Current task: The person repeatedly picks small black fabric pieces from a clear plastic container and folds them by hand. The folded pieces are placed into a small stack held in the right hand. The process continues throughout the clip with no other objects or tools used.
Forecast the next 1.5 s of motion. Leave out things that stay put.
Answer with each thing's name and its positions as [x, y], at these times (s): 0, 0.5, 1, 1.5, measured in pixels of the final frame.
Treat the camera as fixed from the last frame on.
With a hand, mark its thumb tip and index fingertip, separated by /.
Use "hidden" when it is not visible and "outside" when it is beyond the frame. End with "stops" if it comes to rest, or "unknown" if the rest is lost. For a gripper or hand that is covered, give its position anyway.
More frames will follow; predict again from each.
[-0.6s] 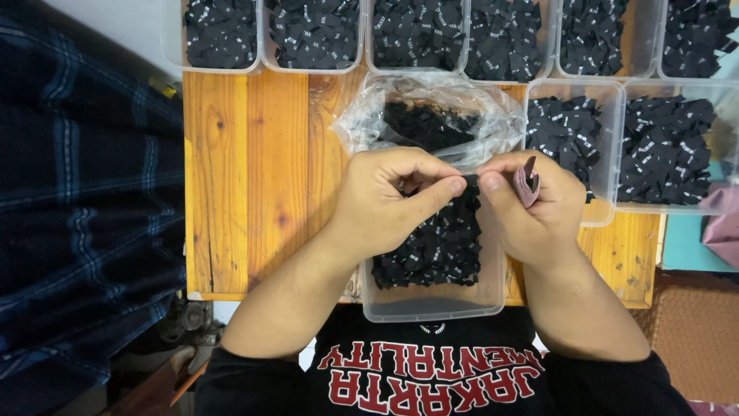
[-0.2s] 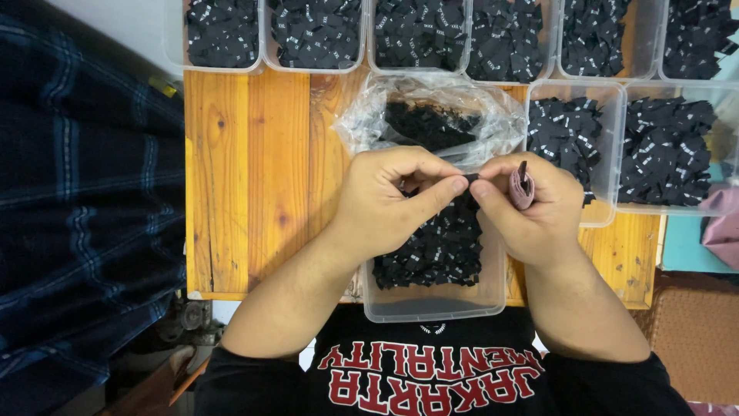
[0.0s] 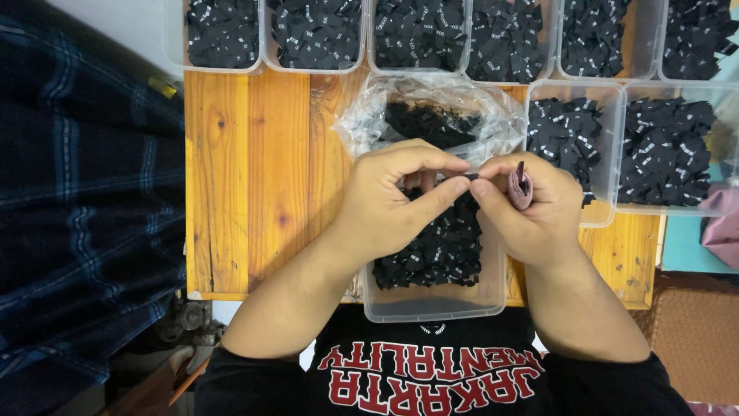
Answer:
small black fabric piece: [471, 177] [465, 171] [458, 169] [435, 158]
pink-handled thread snips: [520, 187] [516, 184] [516, 182] [476, 176]
left hand: [468, 180]/[469, 168] [463, 174]/[470, 157] [463, 174]/[470, 157] [439, 157]/[447, 158]
right hand: [474, 178]/[479, 174] [471, 175]/[478, 168] [470, 172]/[474, 167] [473, 188]/[464, 170]

